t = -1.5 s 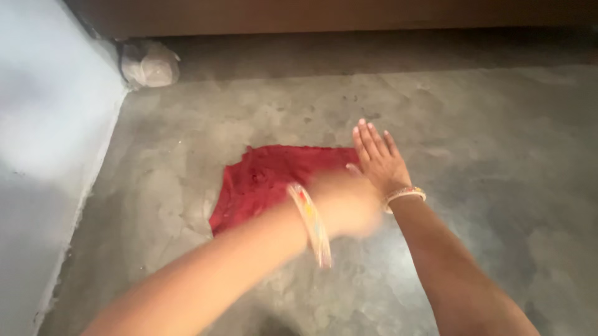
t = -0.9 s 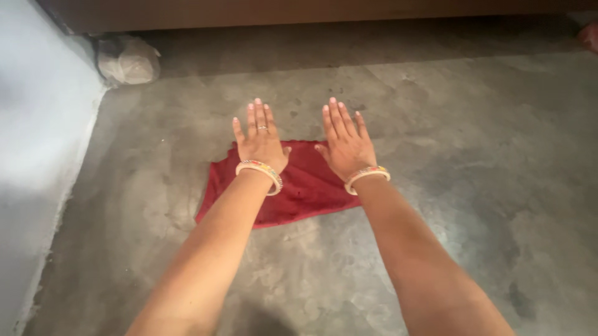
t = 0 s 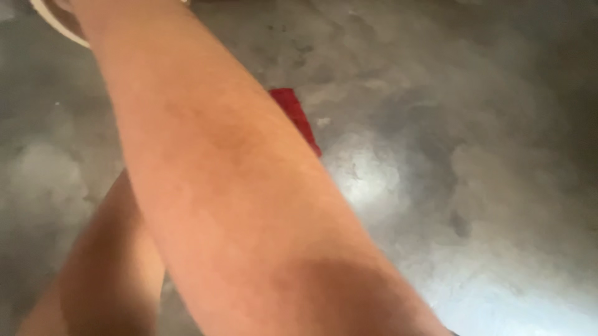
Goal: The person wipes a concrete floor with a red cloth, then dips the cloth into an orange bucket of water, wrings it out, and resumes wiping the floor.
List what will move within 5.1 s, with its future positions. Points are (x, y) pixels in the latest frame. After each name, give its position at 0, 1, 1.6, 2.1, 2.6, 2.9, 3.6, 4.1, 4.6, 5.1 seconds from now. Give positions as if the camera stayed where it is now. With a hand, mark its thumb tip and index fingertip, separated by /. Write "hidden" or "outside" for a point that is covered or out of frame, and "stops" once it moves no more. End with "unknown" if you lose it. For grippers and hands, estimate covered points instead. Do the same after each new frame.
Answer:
red cloth: (293, 117) (293, 117) (226, 138) (177, 136) (74, 150) (55, 150) (82, 115) (10, 102) (5, 68) (19, 48)
left hand: (192, 106)/(148, 48) (166, 129)/(131, 79) (143, 143)/(110, 101) (96, 167)/(57, 129) (34, 168)/outside (34, 159)/outside (25, 153)/outside (14, 148)/outside (11, 145)/outside (13, 146)/outside
right hand: (211, 65)/(214, 12) (216, 102)/(247, 71) (217, 132)/(253, 109) (136, 156)/(162, 116) (58, 191)/(43, 158) (44, 187)/(38, 170) (57, 131)/(60, 103) (12, 140)/outside outside (11, 64)/(2, 43)

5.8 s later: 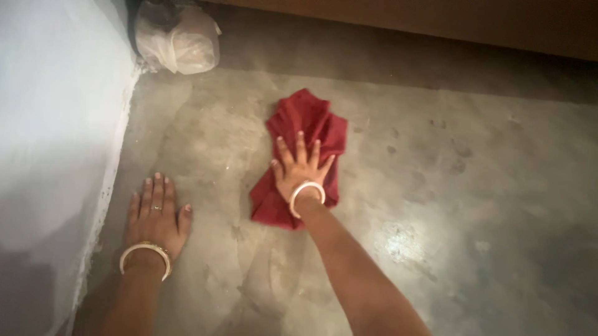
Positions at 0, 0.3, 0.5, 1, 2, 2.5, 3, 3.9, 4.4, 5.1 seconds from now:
red cloth: (300, 161) (270, 188) (257, 204) (284, 222) (396, 262) (338, 270) (429, 213) (495, 226) (422, 197) (318, 185)
left hand: (186, 207)/(166, 178) (186, 205)/(165, 179) (195, 210)/(171, 188) (234, 233)/(219, 200) (296, 261)/(290, 224) (327, 244)/(320, 208) (418, 218)/(422, 186) (414, 182)/(418, 153) (341, 143)/(338, 117) (287, 118)/(282, 92)
right hand: (274, 163)/(281, 137) (242, 197)/(242, 167) (228, 221)/(222, 190) (260, 241)/(252, 211) (367, 262)/(383, 234) (321, 293)/(306, 268) (415, 214)/(413, 191) (473, 213)/(496, 201) (396, 195)/(412, 171) (297, 207)/(286, 184)

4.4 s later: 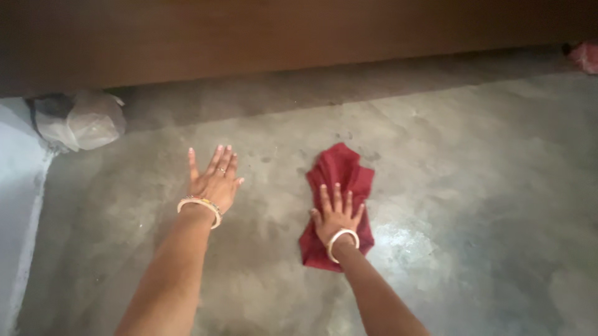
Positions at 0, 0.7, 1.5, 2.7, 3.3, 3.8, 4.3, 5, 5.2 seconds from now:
red cloth: (337, 207) (233, 220) (332, 169) (213, 134) (303, 119) (407, 173) (347, 191) (342, 234) (380, 239)
left hand: (239, 179)/(234, 155) (193, 166)/(185, 143) (218, 177)/(217, 154) (206, 165)/(191, 142) (231, 160)/(224, 139) (235, 165)/(229, 141) (271, 180)/(268, 153) (307, 207)/(303, 180) (313, 212)/(312, 184)
right hand: (313, 211)/(324, 186) (214, 245)/(202, 226) (318, 164)/(326, 146) (200, 143)/(188, 126) (289, 111)/(293, 97) (396, 160)/(408, 150) (329, 190)/(336, 171) (329, 250)/(321, 230) (362, 248)/(357, 226)

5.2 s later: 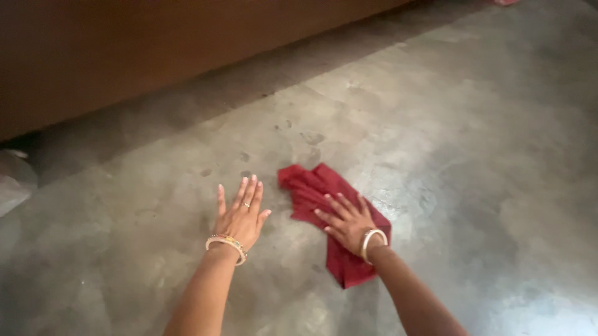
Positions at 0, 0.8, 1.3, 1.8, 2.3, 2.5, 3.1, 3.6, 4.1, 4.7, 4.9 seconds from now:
red cloth: (341, 217) (330, 186) (287, 204) (340, 164) (396, 171) (398, 170) (306, 171) (283, 169) (311, 125) (408, 109) (413, 101)
left hand: (266, 211)/(258, 183) (283, 193)/(273, 164) (299, 155)/(283, 131) (313, 156)/(295, 138) (322, 143)/(307, 122) (317, 145)/(305, 124) (287, 131)/(277, 108) (291, 131)/(279, 109) (299, 128)/(282, 112) (308, 129)/(294, 112) (304, 133)/(293, 116)
right hand: (327, 231)/(317, 211) (309, 191)/(309, 170) (276, 221)/(266, 208) (327, 171)/(318, 154) (377, 166)/(393, 150) (376, 161)/(401, 146) (283, 182)/(282, 158) (270, 185)/(268, 177) (299, 130)/(293, 112) (394, 107)/(401, 91) (399, 95)/(411, 84)

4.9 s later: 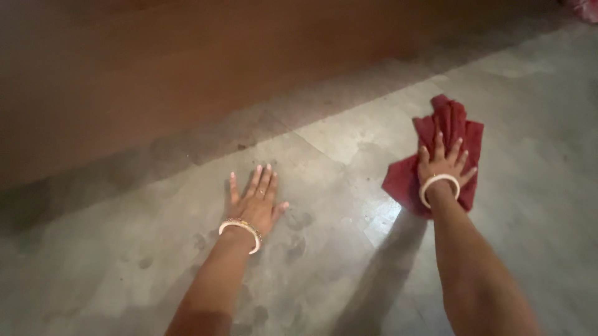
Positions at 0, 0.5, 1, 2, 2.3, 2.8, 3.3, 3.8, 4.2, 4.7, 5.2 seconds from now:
red cloth: (440, 159) (345, 122) (246, 151) (477, 151) (459, 167) (368, 174) (314, 229) (348, 272) (329, 259) (356, 248) (363, 249)
left hand: (284, 203)/(274, 174) (282, 205)/(273, 175) (280, 204)/(252, 170) (284, 202)/(266, 169) (282, 202)/(265, 170) (285, 201)/(268, 169) (279, 232)/(298, 202) (341, 259)/(328, 233) (313, 248)/(309, 209) (325, 236)/(322, 194) (313, 237)/(336, 196)
right hand: (423, 148)/(441, 133) (320, 115)/(326, 94) (231, 169)/(210, 154) (462, 135)/(484, 126) (440, 158)/(460, 144) (344, 178)/(353, 152) (300, 235)/(293, 218) (380, 219)/(369, 213) (372, 293)/(367, 261) (433, 210)/(439, 198) (330, 299)/(313, 264)

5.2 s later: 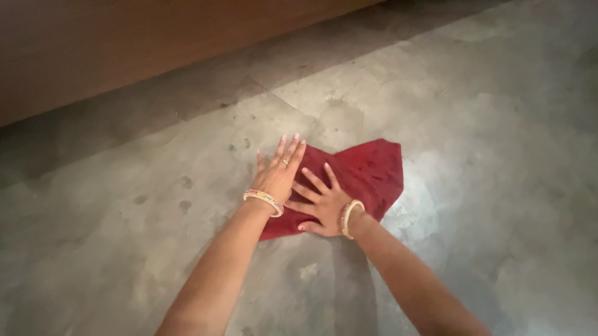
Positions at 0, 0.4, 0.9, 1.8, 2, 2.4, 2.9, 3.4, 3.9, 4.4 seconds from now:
red cloth: (329, 187) (347, 165) (478, 160) (377, 211) (379, 214) (424, 187) (466, 189) (423, 164) (355, 145) (335, 138)
left hand: (285, 178)/(304, 140) (306, 171)/(323, 138) (328, 166)/(342, 138) (343, 152)/(360, 120) (335, 159)/(356, 128) (340, 151)/(364, 118) (333, 137)/(356, 110) (327, 140)/(350, 111) (331, 146)/(338, 117) (316, 138)/(319, 109)
right hand: (300, 229)/(286, 202) (315, 179)/(319, 152) (446, 140)/(464, 130) (334, 225)/(334, 197) (352, 239)/(343, 211) (391, 191)/(396, 166) (444, 185)/(459, 162) (393, 174)/(408, 152) (334, 168)/(335, 150) (321, 159)/(320, 144)

